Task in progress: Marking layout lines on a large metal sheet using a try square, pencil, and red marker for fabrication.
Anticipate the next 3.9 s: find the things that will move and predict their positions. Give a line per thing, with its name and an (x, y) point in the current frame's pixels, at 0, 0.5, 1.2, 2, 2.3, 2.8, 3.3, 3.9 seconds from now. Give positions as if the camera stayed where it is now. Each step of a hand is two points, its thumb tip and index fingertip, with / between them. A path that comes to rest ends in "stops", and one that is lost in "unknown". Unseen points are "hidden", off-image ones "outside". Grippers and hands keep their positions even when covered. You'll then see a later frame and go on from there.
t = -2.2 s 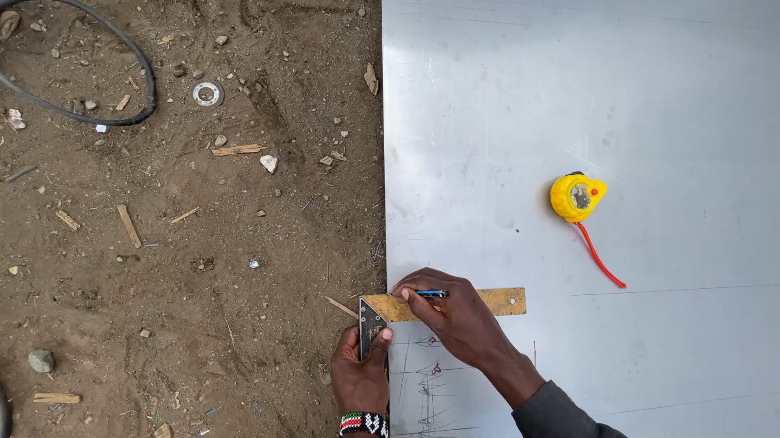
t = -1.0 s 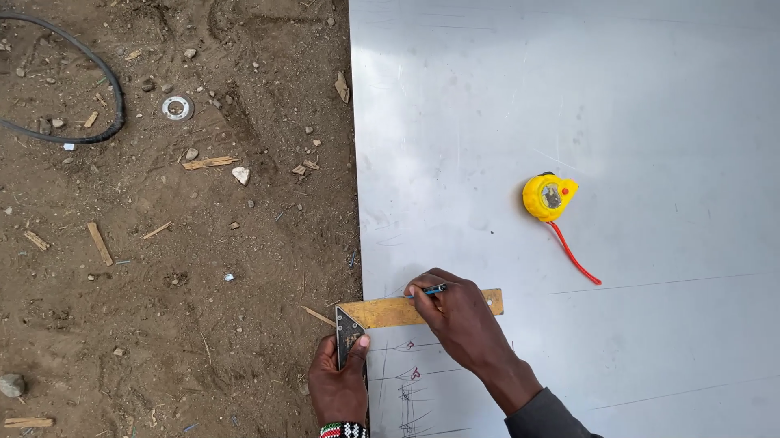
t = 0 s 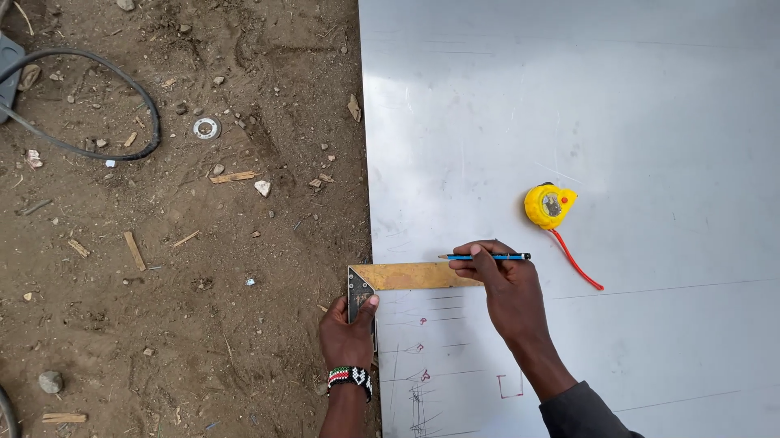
try square with yellow blade and black handle: (402, 276) (396, 262) (391, 263) (397, 262) (397, 263) (393, 264) (402, 301) (371, 244)
blue pencil: (485, 257) (431, 235) (402, 236) (450, 227) (473, 226) (431, 238) (648, 363) (557, 400)
left hand: (375, 296)/(367, 307) (375, 284)/(368, 286) (373, 282)/(366, 283) (374, 284)/(366, 287) (375, 285)/(368, 287) (376, 287)/(367, 285) (367, 327)/(364, 351) (359, 278)/(347, 278)
right hand: (475, 246)/(456, 257) (419, 227)/(407, 240) (390, 232)/(380, 248) (443, 229)/(459, 255) (466, 229)/(471, 250) (423, 237)/(418, 251) (646, 349)/(614, 360) (553, 384)/(530, 395)

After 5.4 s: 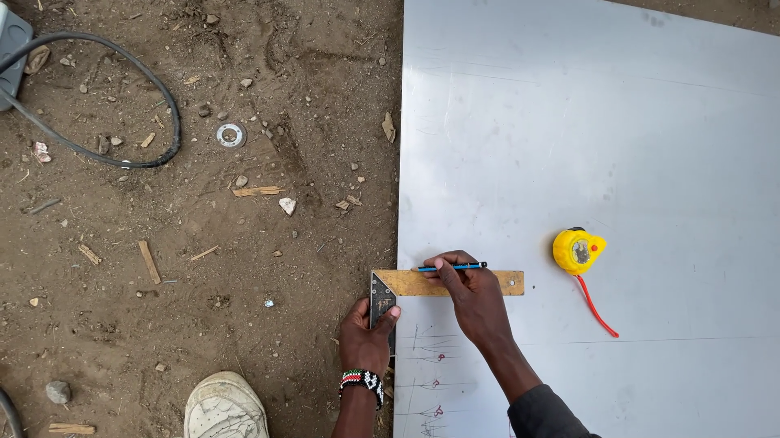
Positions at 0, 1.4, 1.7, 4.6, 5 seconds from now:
try square with yellow blade and black handle: (417, 283) (413, 283) (418, 282) (431, 143) (423, 144)
blue pencil: (450, 268) (433, 266) (457, 259) (576, 180) (458, 84)
left hand: (398, 308)/(390, 300) (397, 308)/(390, 302) (398, 308)/(388, 301) (405, 163)/(397, 159) (401, 164)/(392, 160)
right hand: (438, 259)/(424, 268) (417, 261)/(408, 268) (451, 258)/(448, 271) (561, 166)/(535, 180) (442, 79)/(432, 102)

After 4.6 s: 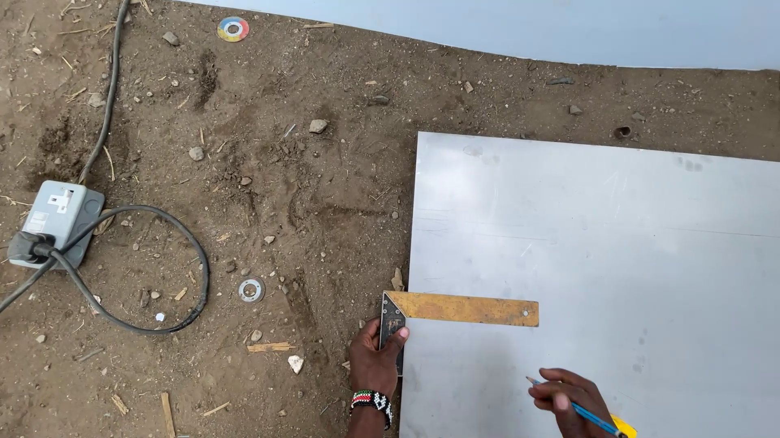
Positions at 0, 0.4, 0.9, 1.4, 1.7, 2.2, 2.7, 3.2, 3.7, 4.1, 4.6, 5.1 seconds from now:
try square with yellow blade and black handle: (434, 307) (427, 305) (429, 305) (422, 304) (424, 304) (434, 305) (434, 304) (436, 293) (433, 292) (431, 291) stops
blue pencil: (579, 410) (453, 279) (449, 276) (427, 281) (435, 281) (519, 282) (544, 292) (541, 285) (460, 268) (447, 267) (436, 269) (432, 266)
right hand: (560, 392)/(536, 390) (436, 275)/(428, 292) (432, 278)/(433, 293) (409, 280)/(406, 291) (418, 278)/(412, 289) (508, 284)/(507, 301) (531, 291)/(535, 311) (520, 279)/(510, 290) (443, 265)/(434, 278) (428, 266)/(425, 277) (417, 269)/(413, 280) (417, 265)/(411, 277)

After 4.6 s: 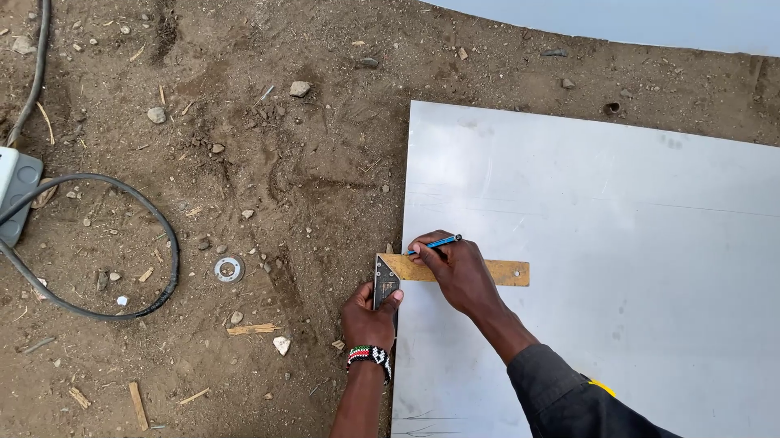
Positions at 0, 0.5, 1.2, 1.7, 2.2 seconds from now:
try square with yellow blade and black handle: (420, 269) (417, 269) (426, 268) (448, 269) (393, 264)
blue pencil: (434, 245) (430, 242) (484, 241) (403, 246) outside
left hand: (402, 295)/(393, 286) (397, 293)/(391, 286) (400, 293)/(391, 286) (396, 295)/(389, 288) (352, 281)/(361, 290)
right hand: (415, 246)/(409, 257) (414, 242)/(407, 253) (476, 243)/(476, 261) (396, 246)/(389, 249) (777, 385)/(737, 380)

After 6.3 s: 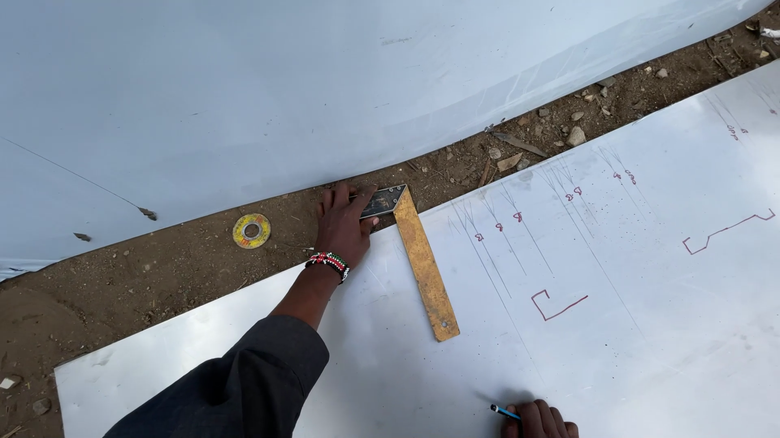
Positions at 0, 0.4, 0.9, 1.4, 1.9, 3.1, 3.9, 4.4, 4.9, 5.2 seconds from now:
try square with yellow blade and black handle: (413, 235) (419, 242) (433, 238) (443, 234) (443, 230) (444, 228) (428, 243) (412, 247) (403, 251) (401, 253)
blue pencil: (509, 415) (507, 415) (511, 417) (540, 307) (476, 211) (502, 264) (535, 366) stops
left hand: (373, 219)/(375, 189) (375, 234)/(376, 203) (388, 227)/(393, 198) (397, 221)/(402, 194) (398, 219)/(403, 193) (399, 220)/(404, 191) (382, 233)/(387, 205) (366, 241)/(370, 210) (357, 243)/(362, 213) (353, 246)/(358, 214)
right hand: (519, 409)/(522, 423) (518, 406)/(521, 427) (517, 403)/(521, 419) (539, 289)/(509, 303) (467, 207)/(460, 209) (491, 260)/(486, 273) (528, 363)/(520, 347) (526, 363)/(515, 349) stops

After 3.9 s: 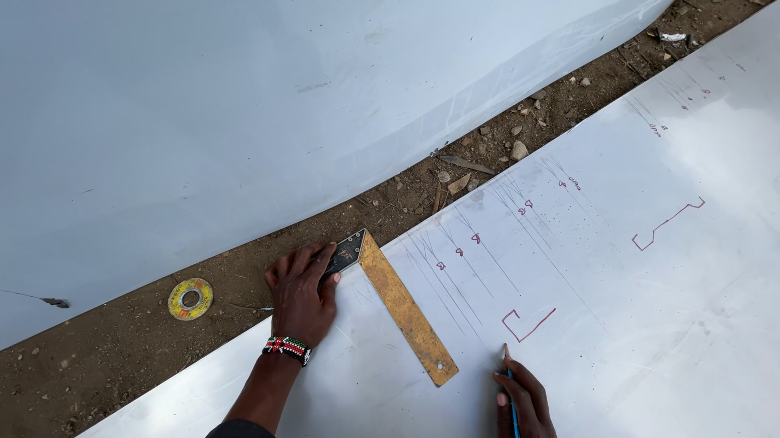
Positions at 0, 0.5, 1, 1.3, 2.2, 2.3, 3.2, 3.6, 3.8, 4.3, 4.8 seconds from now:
try square with yellow blade and black handle: (384, 280) (369, 287) (358, 294) (357, 296) (354, 296) (351, 295) (355, 294) (354, 294) (353, 296) (337, 310) (335, 311)
blue pencil: (512, 395) (509, 400) (507, 397) (506, 398) (379, 289) (378, 285) (365, 270) (412, 328) (439, 369) (447, 420) (443, 424)
left hand: (334, 277)/(335, 247) (318, 288)/(318, 254) (308, 292)/(309, 260) (304, 296)/(304, 262) (306, 293)/(305, 260) (306, 294)/(303, 262) (306, 295)/(304, 262) (306, 295)/(304, 263) (305, 296)/(304, 262) (283, 309)/(284, 275) (282, 308)/(285, 271)
right hand: (504, 395)/(494, 377) (502, 395)/(489, 381) (499, 396)/(486, 380) (498, 395)/(485, 381) (368, 282)/(358, 278) (368, 277)/(358, 273) (352, 261)/(342, 264) (398, 326)/(396, 341) (429, 364)/(424, 383) (439, 421)/(432, 399) (437, 424)/(426, 403)

